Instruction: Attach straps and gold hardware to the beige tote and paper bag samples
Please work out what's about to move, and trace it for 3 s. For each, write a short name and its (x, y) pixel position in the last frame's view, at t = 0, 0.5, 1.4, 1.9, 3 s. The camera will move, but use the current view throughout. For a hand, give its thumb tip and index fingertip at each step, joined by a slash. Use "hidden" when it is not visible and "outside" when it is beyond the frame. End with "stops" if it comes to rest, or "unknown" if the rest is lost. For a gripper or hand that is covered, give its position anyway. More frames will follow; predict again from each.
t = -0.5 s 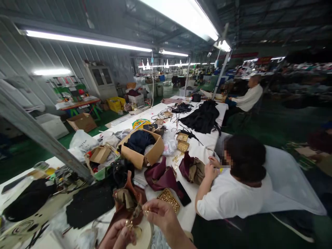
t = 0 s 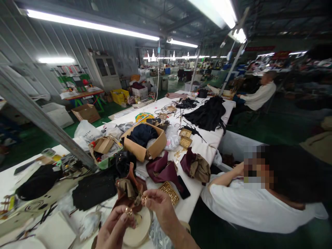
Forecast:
small gold metal clasp: (129, 211) (132, 208) outside outside hidden
small gold hardware piece: (144, 200) (144, 196) outside hidden outside
left hand: (129, 209)/(131, 211) (130, 209)/(132, 209) outside outside unknown
right hand: (145, 201)/(145, 193) (143, 202)/(145, 192) outside/(83, 248) unknown

